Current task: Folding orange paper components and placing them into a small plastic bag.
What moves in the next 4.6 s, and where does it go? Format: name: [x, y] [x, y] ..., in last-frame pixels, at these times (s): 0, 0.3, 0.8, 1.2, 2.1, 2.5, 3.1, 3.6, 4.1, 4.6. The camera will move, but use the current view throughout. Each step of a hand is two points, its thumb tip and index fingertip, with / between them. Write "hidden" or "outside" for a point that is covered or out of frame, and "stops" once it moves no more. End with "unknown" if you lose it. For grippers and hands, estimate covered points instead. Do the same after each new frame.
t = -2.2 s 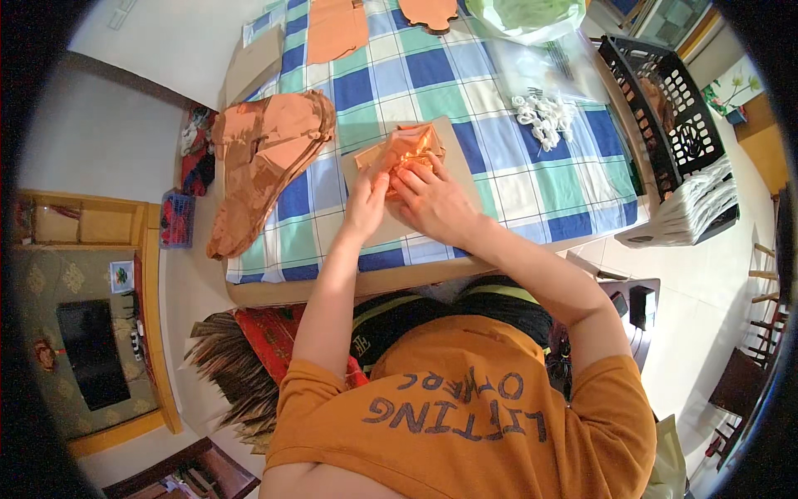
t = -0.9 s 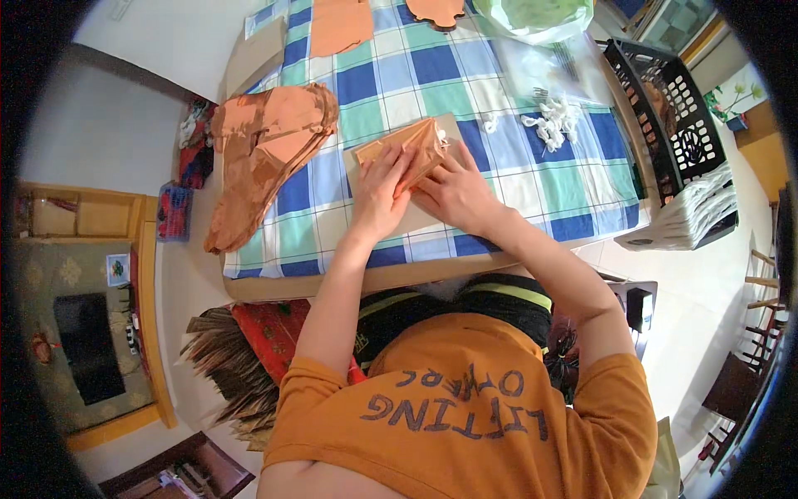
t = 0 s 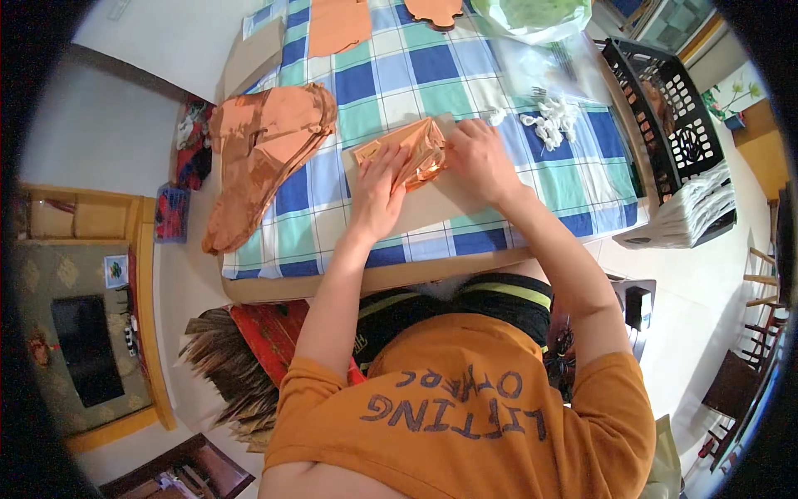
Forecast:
folded orange foil bundle: [404, 155] [404, 155] [410, 159] [408, 175] [417, 169] [419, 176] [419, 176] [420, 175] [423, 174] [454, 173]
cardboard backing card: [415, 175] [415, 175] [415, 175] [415, 175] [415, 175] [415, 175] [415, 175] [415, 175] [428, 175] [446, 176]
clear plastic bag with printed warning: hidden hidden hidden hidden hidden hidden [552, 66] [395, 71] [373, 100] [373, 100]
left hand: [401, 180]/[404, 148] [403, 182]/[406, 149] [425, 189]/[422, 159] [406, 184]/[397, 155] [405, 161]/[395, 137] [428, 179]/[416, 144] [440, 180]/[417, 141] [442, 181]/[415, 144] [442, 180]/[415, 141] [405, 135]/[388, 105]
right hand: [452, 154]/[446, 138] [451, 159]/[448, 147] [464, 138]/[447, 119] [426, 166]/[419, 140] [431, 170]/[420, 142] [449, 154]/[445, 123] [551, 66]/[552, 68] [436, 83]/[421, 80] [468, 128]/[481, 123] [481, 153]/[486, 151]

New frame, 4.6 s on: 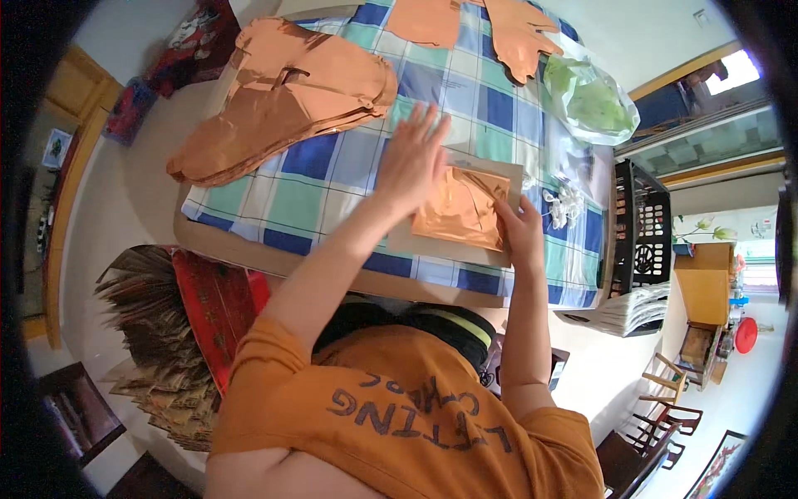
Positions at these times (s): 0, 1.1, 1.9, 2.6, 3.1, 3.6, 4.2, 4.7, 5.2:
folded orange foil bundle: [463, 208] [520, 255] [512, 252] [511, 240] [440, 227] [446, 217] [443, 182] [433, 172] [438, 170]
cardboard backing card: [458, 210] [515, 255] [508, 251] [507, 241] [436, 231] [438, 218] [441, 185] [433, 175] [437, 173]
clear plastic bag with printed warning: [443, 110] [442, 131] [434, 118] [439, 126] [438, 139] [445, 148] [445, 152] [439, 166] [439, 173]
left hand: [447, 157]/[446, 122] [401, 144]/[377, 117] [427, 162]/[430, 152] [436, 157]/[438, 153] [435, 170]/[437, 166] [435, 188]/[441, 181] [376, 148]/[375, 135] [445, 162]/[449, 161] [455, 198]/[466, 191]
right hand: [496, 204]/[498, 202] [553, 257]/[552, 257] [545, 255]/[545, 249] [550, 243]/[551, 241] [478, 222]/[501, 198] [475, 240]/[494, 204] [480, 226]/[467, 203] [469, 221]/[456, 192] [456, 217]/[447, 187]

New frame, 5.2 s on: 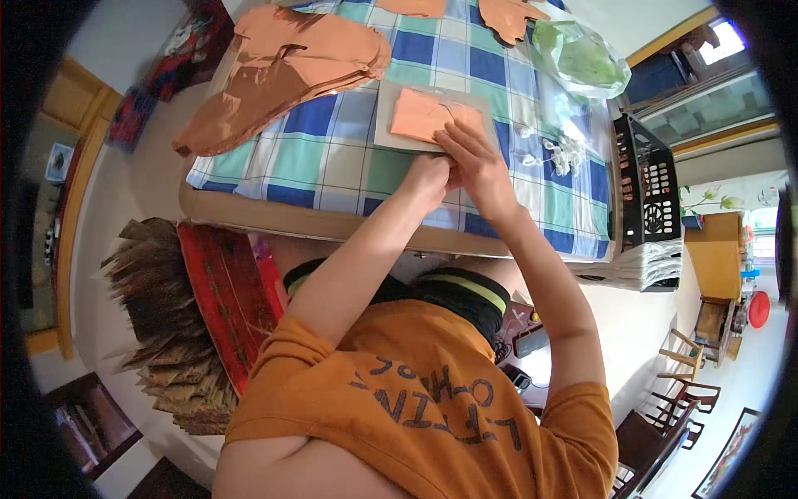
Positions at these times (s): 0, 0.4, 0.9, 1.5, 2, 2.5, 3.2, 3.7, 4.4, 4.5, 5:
folded orange foil bundle: [435, 117] [437, 110] [435, 120] [436, 121] [442, 127] [436, 138] stops
clear plastic bag with printed warning: [435, 117] [436, 117] [435, 127] stops
left hand: [456, 148]/[466, 143] [456, 163]/[470, 160] [438, 213]/[440, 208] [418, 203]/[421, 189] [427, 172]/[430, 157] [453, 162]/[460, 137] [463, 180]/[472, 149] [469, 176]/[474, 148] [467, 179]/[474, 146] [467, 178]/[474, 146] [467, 180]/[469, 151]
right hand: [457, 161]/[445, 131] [455, 153]/[455, 146] [463, 191]/[455, 175] [434, 178]/[432, 147] [451, 187]/[446, 165] [607, 201]/[612, 201] [606, 199]/[608, 198] [498, 196]/[503, 194] [497, 196]/[501, 184] [496, 194]/[501, 185] [497, 166]/[494, 152]

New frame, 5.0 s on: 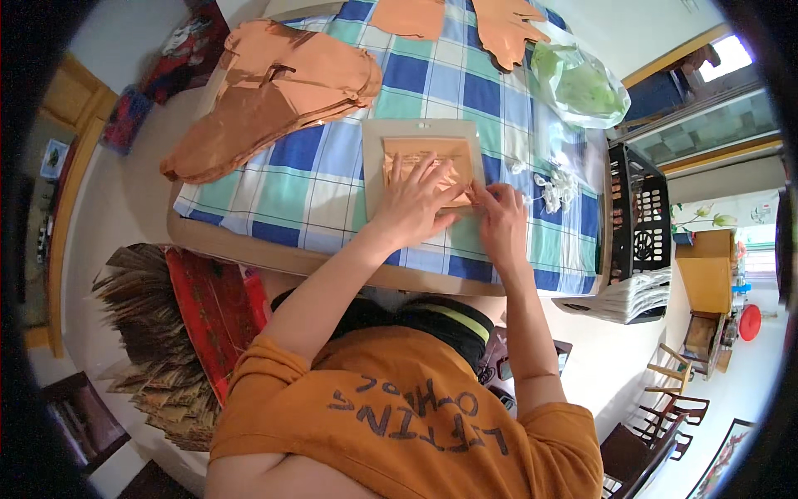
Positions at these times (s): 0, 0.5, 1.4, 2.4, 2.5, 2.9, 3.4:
left hand: [455, 217]/[459, 187] [456, 194]/[460, 170] [404, 222]/[407, 220] [376, 258]/[380, 224] [387, 251]/[393, 212] [379, 217]/[376, 212] [369, 213]/[370, 203]
right hand: [486, 203]/[484, 189] [490, 206]/[490, 211] [488, 210]/[487, 213] [485, 235]/[483, 219] [483, 231]/[482, 222] [483, 206]/[483, 200] [477, 203]/[479, 195]

